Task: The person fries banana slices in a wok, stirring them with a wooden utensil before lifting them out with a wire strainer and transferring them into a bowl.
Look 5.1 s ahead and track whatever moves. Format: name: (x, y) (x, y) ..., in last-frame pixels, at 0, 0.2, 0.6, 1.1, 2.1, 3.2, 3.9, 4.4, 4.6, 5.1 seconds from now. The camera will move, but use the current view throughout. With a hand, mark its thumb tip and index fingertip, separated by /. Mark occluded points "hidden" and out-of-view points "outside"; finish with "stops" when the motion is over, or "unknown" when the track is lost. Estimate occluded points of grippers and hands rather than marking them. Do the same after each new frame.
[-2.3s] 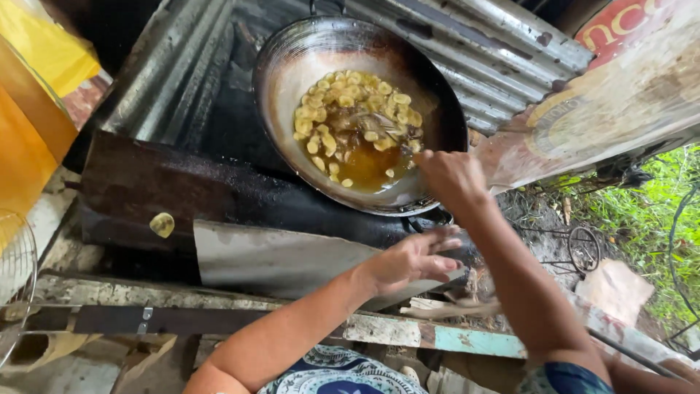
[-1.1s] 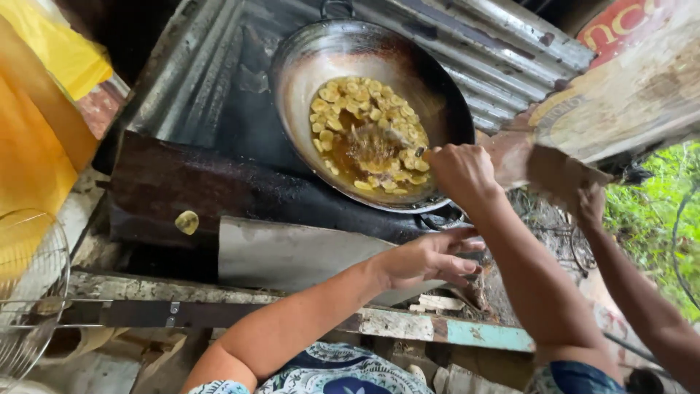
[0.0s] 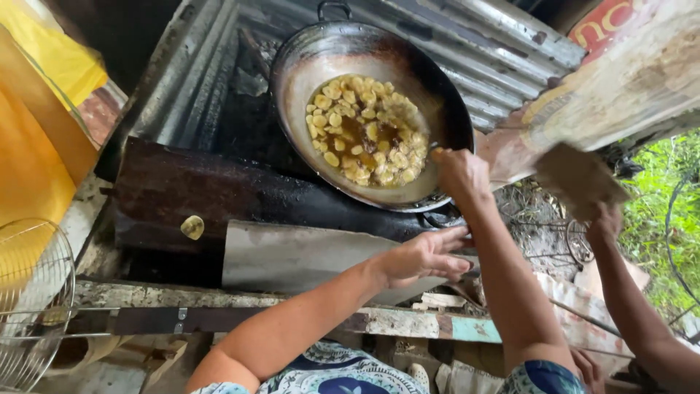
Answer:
small wire skimmer with wooden handle: (418, 131) (417, 127) (385, 114) (390, 136) (428, 142) (395, 141) (402, 166) (385, 115) (383, 127) (421, 159)
left hand: (467, 268)/(476, 231) (461, 259)/(473, 226) (446, 234)/(448, 205) (458, 257)/(467, 236) (476, 277)/(491, 259) (467, 272)/(480, 251) (483, 293)/(495, 269) (450, 253)/(458, 230) (453, 242)/(457, 219) (491, 305)/(509, 276)
right hand: (448, 161)/(439, 157) (442, 149)/(429, 142) (419, 138)/(406, 129) (420, 158)/(410, 151) (452, 174)/(452, 176) (425, 169)/(419, 163) (434, 188)/(436, 188) (412, 158)/(407, 148) (414, 153)/(407, 147) (452, 188)/(455, 188)

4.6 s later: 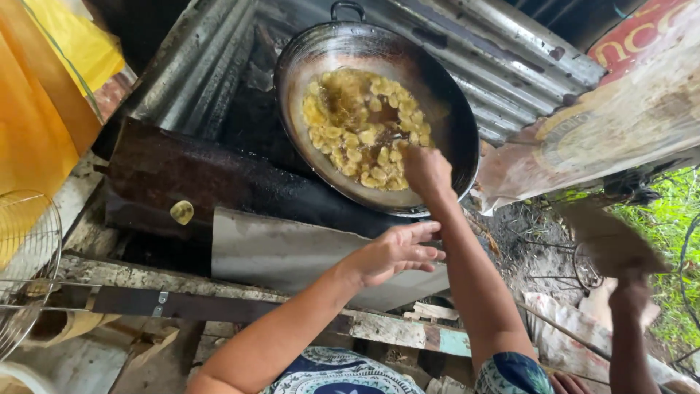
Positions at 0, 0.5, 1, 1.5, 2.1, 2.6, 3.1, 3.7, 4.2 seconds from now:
small wire skimmer with wooden handle: (378, 127) (413, 163) (417, 168) (418, 123) (399, 137) (407, 163) (422, 149) (377, 122) (394, 133)
left hand: (432, 250)/(442, 228) (464, 320)/(489, 291) (467, 324)/(490, 299) (451, 267)/(456, 234) (445, 285)/(460, 253) (451, 318)/(474, 289) (454, 286)/(470, 257) (421, 286)/(435, 232) (138, 326)/(123, 322)
right hand: (408, 156)/(401, 149) (442, 195)/(445, 196) (451, 207)/(453, 212) (435, 151)/(437, 156) (416, 170)/(415, 167) (435, 202)/(439, 205) (440, 180)/(444, 187) (403, 160)/(408, 162) (416, 152)/(425, 161)

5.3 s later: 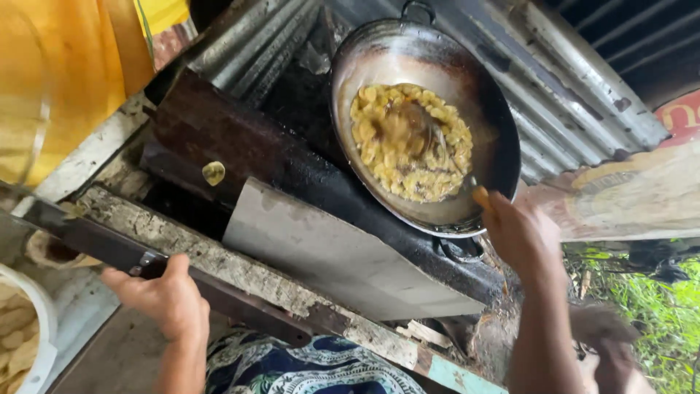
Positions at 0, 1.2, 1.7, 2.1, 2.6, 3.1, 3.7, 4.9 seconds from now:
small wire skimmer with wooden handle: (451, 162) (468, 157) (461, 128) (444, 171) (477, 148) (460, 124) (441, 168) (484, 125)
large wire strainer with dark wooden handle: (38, 213) (70, 76) (211, 98) (175, 96) (182, 93) (195, 106) stops
left hand: (177, 251)/(129, 251) (98, 242)/(100, 191) (154, 237)/(191, 193) (145, 246)/(176, 194) (156, 240)/(182, 194) (166, 253)/(192, 203) (167, 263)/(191, 209) (161, 261)/(186, 210)
right hand: (488, 210)/(491, 205) (481, 198)/(481, 200) (467, 162)/(464, 157) (471, 218)/(465, 211) (482, 182)/(480, 184) (481, 167)/(481, 168) (469, 196)/(472, 211) (487, 191)/(483, 201)

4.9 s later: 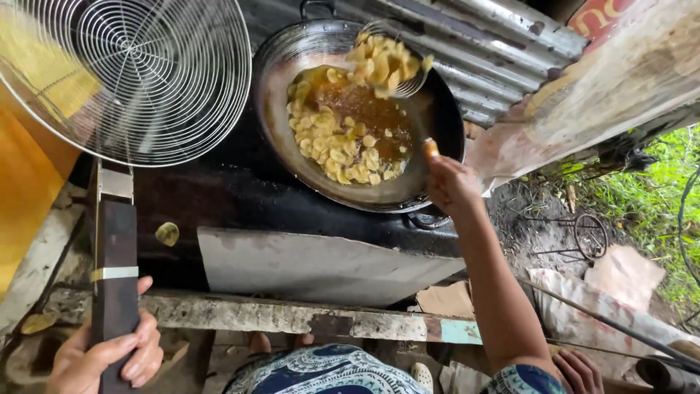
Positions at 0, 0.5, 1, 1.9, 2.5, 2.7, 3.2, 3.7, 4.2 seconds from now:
small wire skimmer with wooden handle: (408, 98) (402, 118) (411, 177) (377, 114) (391, 119) (388, 116) (398, 126) (387, 127) (398, 161)
large wire strainer with dark wooden handle: (116, 184) (120, 189) (110, 194) (110, 192) (124, 191) (115, 189) (136, 177) (134, 182) (132, 184)
left hand: (131, 341)/(142, 282) (132, 344)/(147, 285) (125, 345)/(141, 289) (124, 348)/(139, 289) (132, 341)/(149, 284) (129, 344)/(145, 286) (140, 325)/(160, 273) (143, 330)/(160, 279) (144, 332)/(159, 279)
right hand: (433, 159)/(432, 170) (430, 158)/(433, 161) (467, 194)/(460, 201) (406, 158)/(409, 174) (416, 167)/(412, 168) (414, 163)/(410, 163) (419, 157)/(424, 163) (426, 153)/(429, 151) (431, 173)/(441, 190)

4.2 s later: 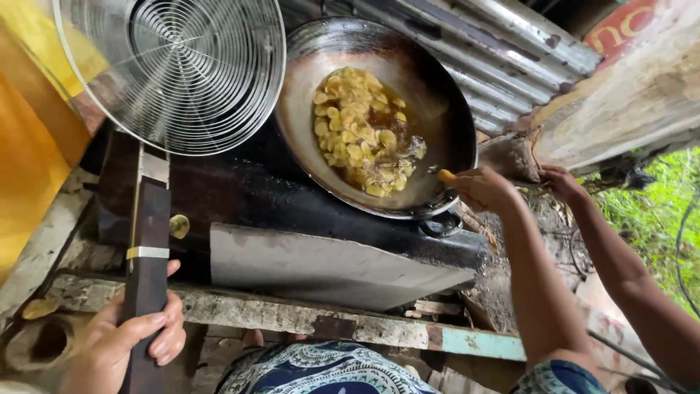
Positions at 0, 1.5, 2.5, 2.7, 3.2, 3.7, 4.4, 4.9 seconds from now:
small wire skimmer with wooden handle: (413, 162) (404, 111) (431, 188) (404, 180) (370, 123) (392, 126) (420, 147) (404, 165)
large wire strainer with dark wooden handle: (154, 167) (116, 176) (128, 177) (125, 177) (126, 178) (137, 175) (138, 174) (148, 173)
left hand: (159, 318)/(174, 265) (145, 327)/(157, 275) (146, 328)/(159, 274) (142, 329)/(156, 274) (143, 322)/(155, 271) (145, 323)/(158, 270) (145, 320)/(160, 268) (151, 319)/(168, 269)
right hand: (447, 177)/(455, 194) (430, 156)/(435, 157) (480, 206)/(475, 211) (447, 201)/(445, 209) (400, 159)/(394, 163) (423, 167)/(416, 173) (439, 181)/(443, 184) (431, 203)/(436, 209)

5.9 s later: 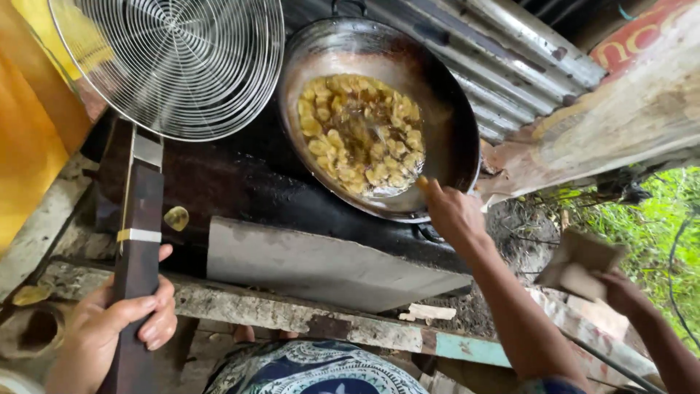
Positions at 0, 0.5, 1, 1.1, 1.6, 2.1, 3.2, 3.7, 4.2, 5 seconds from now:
small wire skimmer with wooden handle: (396, 156) (411, 154) (436, 143) (424, 148) (409, 129) (438, 141) (390, 128) (453, 172) (372, 153) (414, 129)
large wire strainer with dark wooden handle: (147, 151) (160, 155) (156, 155) (155, 156) (160, 162) (163, 147) (167, 143) (166, 145) (158, 154) (181, 157)
left hand: (148, 303)/(168, 251) (156, 302)/(173, 250) (155, 311)/(174, 256) (156, 314)/(174, 257) (154, 317)/(172, 261) (160, 295)/(178, 242) (158, 293)/(176, 244) (157, 293)/(176, 245) (153, 308)/(171, 255) (170, 304)/(188, 253)
right hand: (425, 191)/(431, 196) (447, 195)/(439, 181) (461, 182)/(465, 180) (451, 183)/(454, 184) (435, 156)/(440, 160) (458, 182)/(462, 183) (418, 149)/(416, 140) (477, 209)/(477, 215) (404, 175)/(411, 193) (443, 172)/(441, 181)

